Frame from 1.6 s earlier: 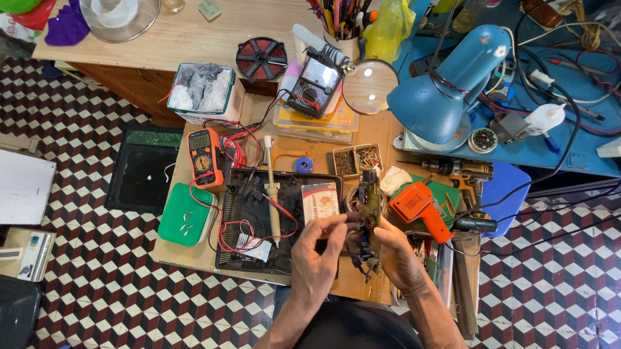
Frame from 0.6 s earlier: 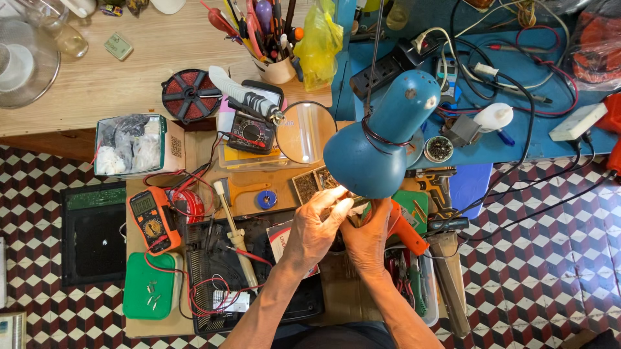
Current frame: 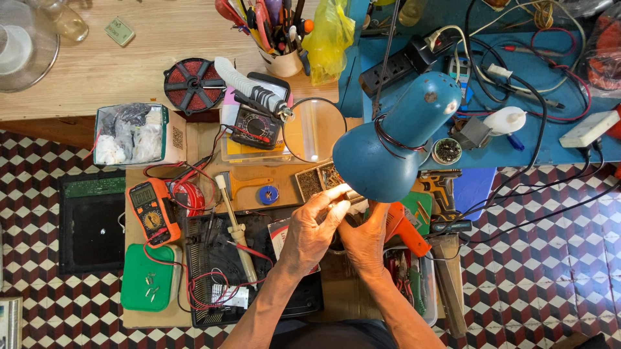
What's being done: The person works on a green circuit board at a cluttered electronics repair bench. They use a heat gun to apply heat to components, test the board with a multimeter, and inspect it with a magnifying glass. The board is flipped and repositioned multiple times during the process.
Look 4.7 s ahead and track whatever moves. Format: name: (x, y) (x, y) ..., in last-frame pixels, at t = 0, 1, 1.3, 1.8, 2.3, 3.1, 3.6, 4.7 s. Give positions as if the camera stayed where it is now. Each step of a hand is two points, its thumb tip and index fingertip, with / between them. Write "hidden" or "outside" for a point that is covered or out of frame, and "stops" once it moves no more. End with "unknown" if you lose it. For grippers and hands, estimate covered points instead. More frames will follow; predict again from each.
green circuit board: (355, 204) (328, 236) (326, 245) (329, 256) (339, 257) (320, 258) (312, 254) (298, 257)
orange soldering gun: (400, 225) (400, 225) (400, 225) (400, 225) (400, 225) (400, 225) (400, 225) (381, 214)
left hand: (345, 206)/(348, 187) (291, 203)/(305, 201) (293, 207)/(303, 205) (297, 212)/(303, 206) (310, 213)/(322, 215) (294, 212)/(327, 215) (287, 207)/(311, 209) (263, 212)/(288, 211)
right hand: (332, 209)/(370, 181) (314, 260)/(350, 205) (314, 266)/(340, 216) (325, 268)/(335, 231) (338, 257)/(320, 248) (307, 274)/(323, 235) (331, 260)/(344, 224) (396, 231)/(410, 207)

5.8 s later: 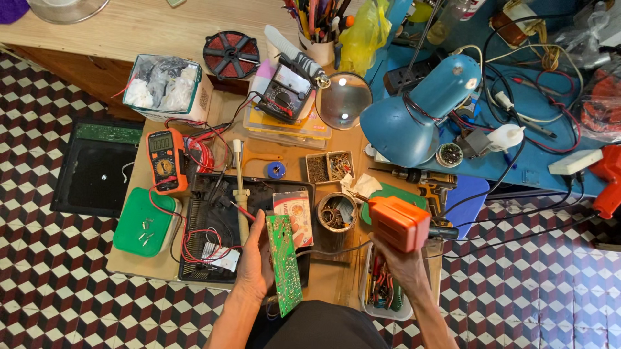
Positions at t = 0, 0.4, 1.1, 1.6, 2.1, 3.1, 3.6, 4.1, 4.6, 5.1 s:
green circuit board: (284, 263) (277, 264) (275, 245) (277, 245) (276, 244) (279, 245) (296, 236) (327, 229) (324, 232) (322, 233)
orange soldering gun: (398, 223) (343, 168) (344, 170) (341, 173) (340, 173) (364, 188) (387, 235) (389, 252) (379, 249) (379, 248)
left hand: (258, 214)/(287, 218) (259, 212)/(284, 220) (258, 198)/(281, 206) (262, 196)/(285, 206) (263, 197)/(285, 206) (267, 197)/(290, 208) (285, 187)/(307, 197) (309, 177)/(344, 189) (305, 180)/(329, 185) (302, 181)/(331, 185)
right hand: (373, 244)/(370, 230) (337, 182)/(348, 183) (338, 182)/(349, 179) (336, 183)/(343, 176) (337, 183)/(344, 180) (346, 191)/(344, 178) (365, 238)/(362, 230) (360, 268)/(371, 247) (351, 266)/(350, 251) (352, 269)/(347, 252)

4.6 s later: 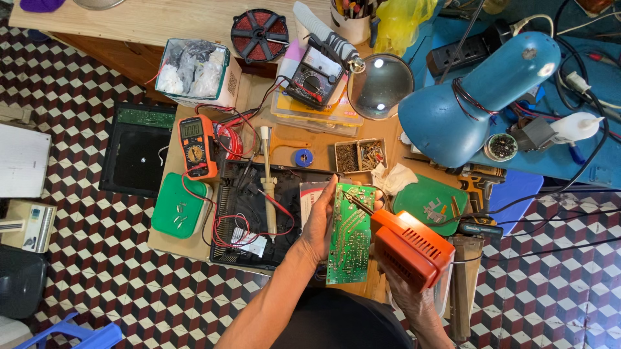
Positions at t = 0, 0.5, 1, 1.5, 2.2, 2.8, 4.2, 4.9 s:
left hand: (332, 176)/(359, 182) (329, 176)/(361, 182) (329, 176)/(354, 184) (330, 177)/(356, 183) (328, 179)/(365, 185) (332, 174)/(367, 184) (330, 174)/(375, 189) (329, 173)/(374, 188)

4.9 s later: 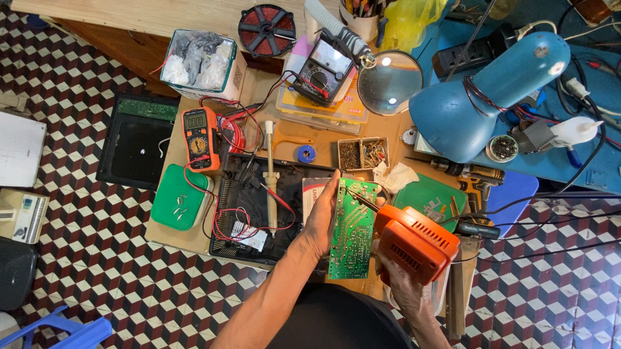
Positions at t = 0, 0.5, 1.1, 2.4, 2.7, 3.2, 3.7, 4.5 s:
orange soldering gun: (416, 242) (416, 242) (543, 197) (451, 244) (414, 246) (411, 241) (409, 240) (412, 234)
left hand: (335, 171)/(378, 186) (337, 170)/(377, 186) (333, 176)/(369, 193) (326, 167)/(369, 181) (326, 171)/(373, 184) (323, 172)/(347, 179) (326, 171)/(353, 176) (330, 173)/(354, 180)
right hand: (377, 261)/(370, 249) (382, 249)/(384, 247) (507, 186)/(504, 194) (406, 248)/(410, 242) (375, 259)/(378, 241) (381, 260)/(372, 240) (369, 248)/(378, 230) (373, 244)/(373, 241)

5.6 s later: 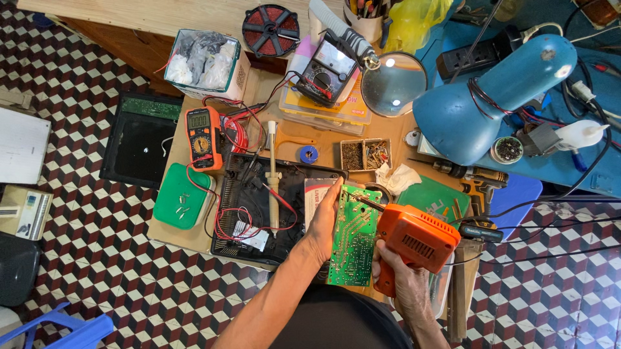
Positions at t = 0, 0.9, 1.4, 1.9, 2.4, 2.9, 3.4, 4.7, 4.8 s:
green circuit board: (353, 236) (354, 235) (353, 236) (353, 236) (322, 252) (325, 246) (355, 241) (315, 229) (319, 226)
orange soldering gun: (416, 238) (418, 238) (418, 239) (422, 244) (419, 245) (376, 206) (392, 196) stops
left hand: (339, 180)/(362, 187) (338, 178)/(362, 187) (337, 181)/(359, 188) (328, 179)/(359, 184) (291, 199)/(337, 203) (283, 195)/(333, 197) (318, 190)/(340, 194) (287, 193)/(308, 199) (287, 193)/(310, 198)
right hand: (382, 248)/(382, 243) (380, 248)/(380, 240) (381, 248)/(379, 239) (387, 253)/(390, 242) (419, 262)/(449, 248) (375, 227)/(400, 202) (354, 260)/(353, 225) (275, 256)/(328, 224) (277, 253)/(330, 224)

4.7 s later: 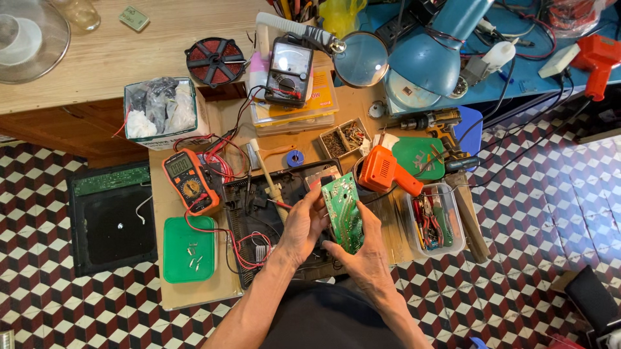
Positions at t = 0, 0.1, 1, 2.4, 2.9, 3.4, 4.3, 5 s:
green circuit board: (343, 213) (345, 211) (346, 184) (330, 162) stops
white power plug with cord: (485, 26) (485, 26) (485, 26) (485, 26) (498, 20) (483, 34) (417, 16) (411, 24)
left hand: (315, 187)/(332, 187) (315, 188)/(332, 186) (362, 243)/(362, 244) (396, 132)/(427, 145) unknown
right hand: (326, 246)/(359, 200) (326, 244)/(359, 200) (330, 208)/(362, 177) (481, 127)/(471, 115) (508, 17)/(510, 13) (493, 30)/(491, 28) (427, 10)/(424, 10) (417, 21)/(418, 16)

